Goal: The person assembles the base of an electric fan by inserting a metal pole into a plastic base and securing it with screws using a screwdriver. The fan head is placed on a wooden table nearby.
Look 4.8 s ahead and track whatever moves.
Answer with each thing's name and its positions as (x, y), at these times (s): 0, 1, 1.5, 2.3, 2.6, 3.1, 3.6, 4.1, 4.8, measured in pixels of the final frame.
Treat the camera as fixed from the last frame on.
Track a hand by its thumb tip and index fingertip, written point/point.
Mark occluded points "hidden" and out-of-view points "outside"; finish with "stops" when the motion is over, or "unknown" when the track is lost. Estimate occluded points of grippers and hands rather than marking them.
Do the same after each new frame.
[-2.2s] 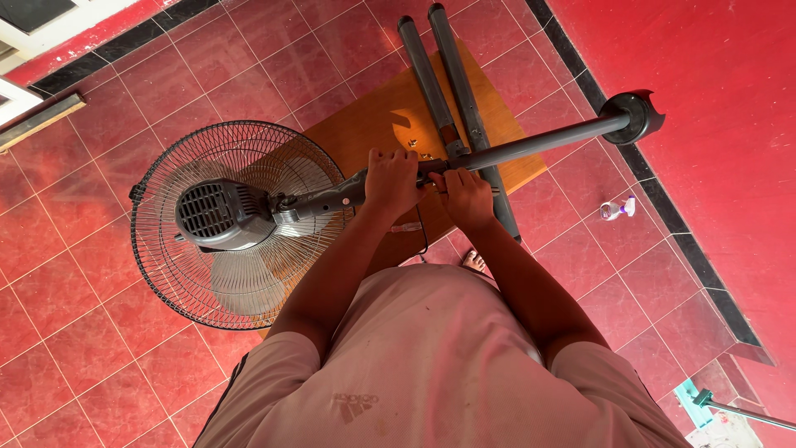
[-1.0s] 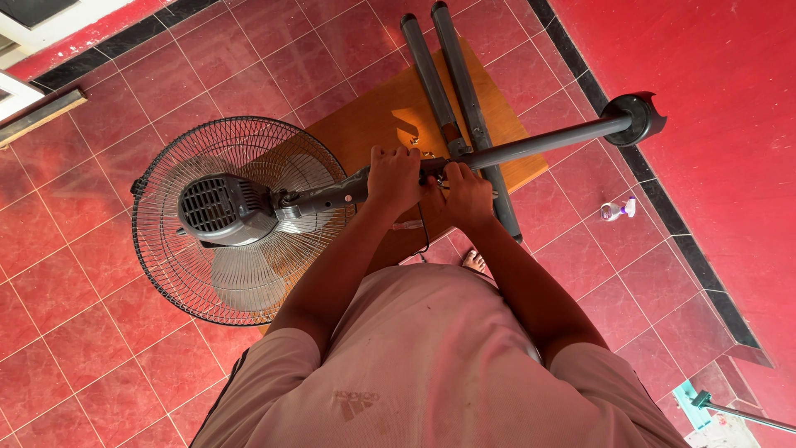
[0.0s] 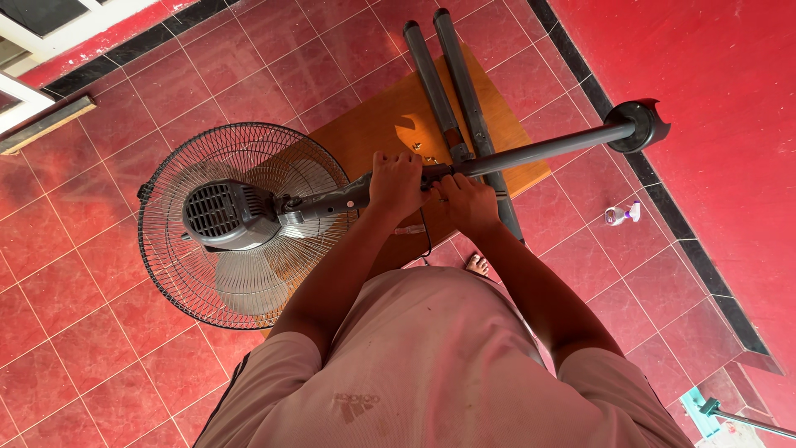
black-handled screwdriver: (493, 194) (495, 192) (494, 197) (495, 188) (497, 188) (496, 188) (496, 182) (459, 249) (465, 219)
right hand: (435, 186)/(449, 191) (437, 188)/(451, 196) (435, 188)/(452, 196) (437, 189)/(455, 196) (449, 199)/(451, 195) (453, 199)/(454, 197) (458, 204)/(452, 193) (454, 215)/(454, 216) (469, 232)/(462, 199)

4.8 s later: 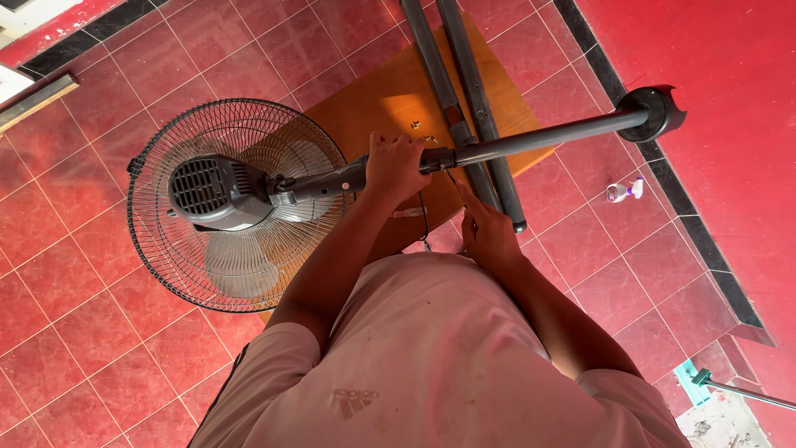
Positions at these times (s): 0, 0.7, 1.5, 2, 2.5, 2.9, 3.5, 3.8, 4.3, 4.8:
black-handled screwdriver: (465, 202) (465, 190) (469, 195) (469, 189) (468, 189) (476, 181) (474, 187) (478, 181) (475, 187) (479, 191)
right hand: (469, 214)/(462, 180) (475, 208)/(468, 188) (472, 211)/(473, 195) (470, 203)/(475, 194) (468, 201)/(480, 187) (482, 201)/(486, 179) (472, 202)/(487, 196) (481, 195)/(495, 191) (475, 205)/(493, 199) (481, 204)/(498, 196)

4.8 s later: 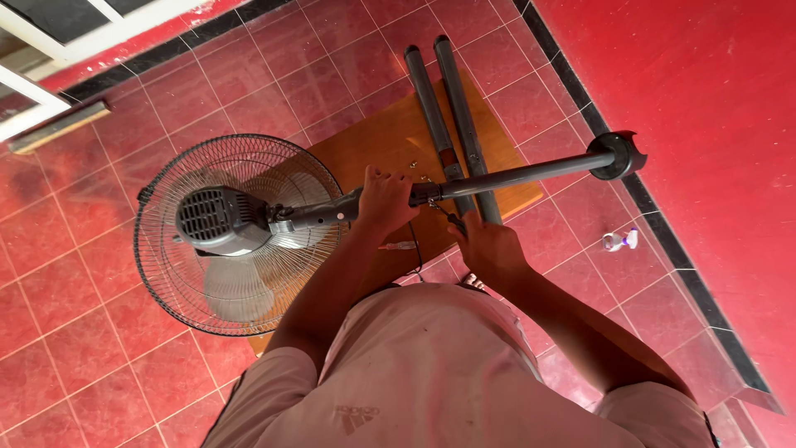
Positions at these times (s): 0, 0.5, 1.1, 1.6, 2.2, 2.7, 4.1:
black-handled screwdriver: (455, 221) (448, 218) (451, 230) (454, 224) (437, 222) (446, 229) (451, 228)
right hand: (457, 233)/(473, 227) (454, 223)/(463, 224) (449, 229)/(452, 235) (447, 228)/(453, 228) (441, 244)/(443, 239) (440, 240)/(453, 223) (448, 235)/(458, 225)

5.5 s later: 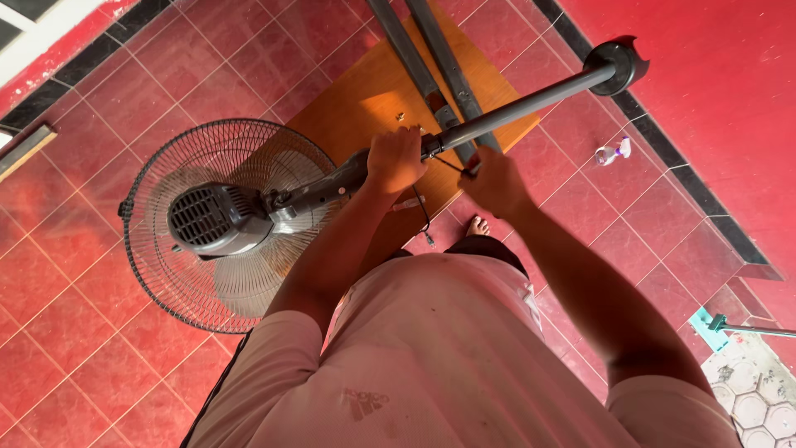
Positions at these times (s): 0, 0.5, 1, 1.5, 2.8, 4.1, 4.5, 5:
black-handled screwdriver: (465, 173) (460, 171) (450, 175) (457, 178) (445, 163) (456, 169) (439, 167) (440, 166)
right hand: (466, 182)/(474, 172) (457, 179)/(467, 174) (470, 199)/(454, 181) (456, 180)/(464, 170) (454, 180)/(457, 159) (453, 172)/(466, 157) (457, 189)/(455, 175) (458, 184)/(455, 165)

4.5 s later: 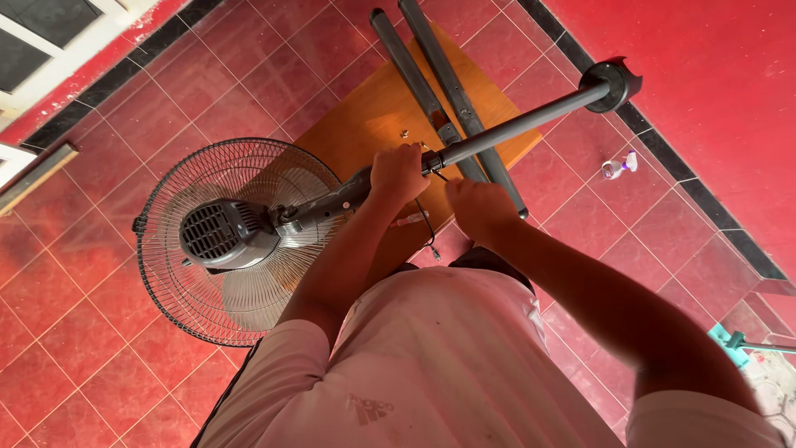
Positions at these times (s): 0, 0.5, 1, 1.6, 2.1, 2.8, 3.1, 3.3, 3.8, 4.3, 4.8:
black-handled screwdriver: (448, 182) (449, 181) (455, 181) (463, 185) (458, 175) (450, 185) (469, 185) (456, 183) stops
right hand: (465, 203)/(463, 190) (466, 199)/(463, 180) (460, 190)/(464, 185) (466, 196)/(473, 182) (460, 164)/(470, 167) (466, 208)/(465, 197) (460, 190)/(473, 186) (470, 198)/(474, 189) (451, 189)/(469, 199) (467, 199)/(472, 192) (452, 189)/(470, 195)

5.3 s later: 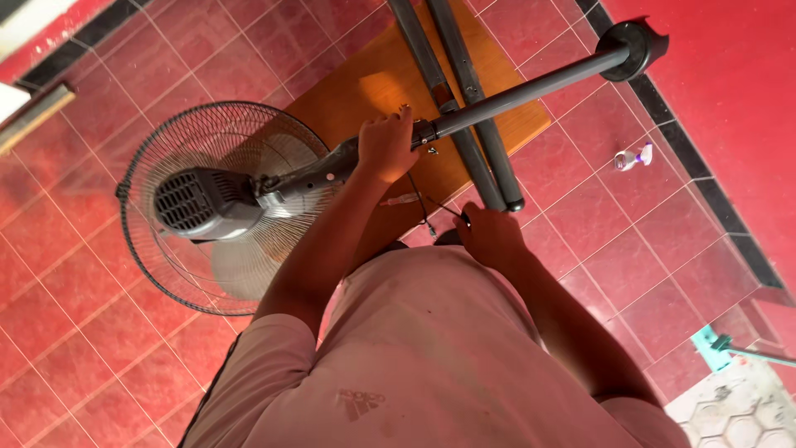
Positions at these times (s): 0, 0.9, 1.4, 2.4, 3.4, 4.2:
grey electric fan with pole: (322, 173) (347, 179) (347, 179) (384, 189) (424, 169) (428, 186)
black-handled screwdriver: (463, 219) (513, 185) (508, 152) (549, 116) (569, 111) (578, 109)
left hand: (414, 153)/(405, 113) (415, 193)/(399, 152) (443, 195)/(415, 162) (549, 179)/(512, 173) (576, 147)/(550, 144) (568, 151)/(542, 159)
right hand: (457, 220)/(469, 217) (506, 187)/(510, 179) (501, 151)/(496, 133) (547, 122)/(531, 107) (571, 115)/(557, 103) (577, 112)/(554, 97)

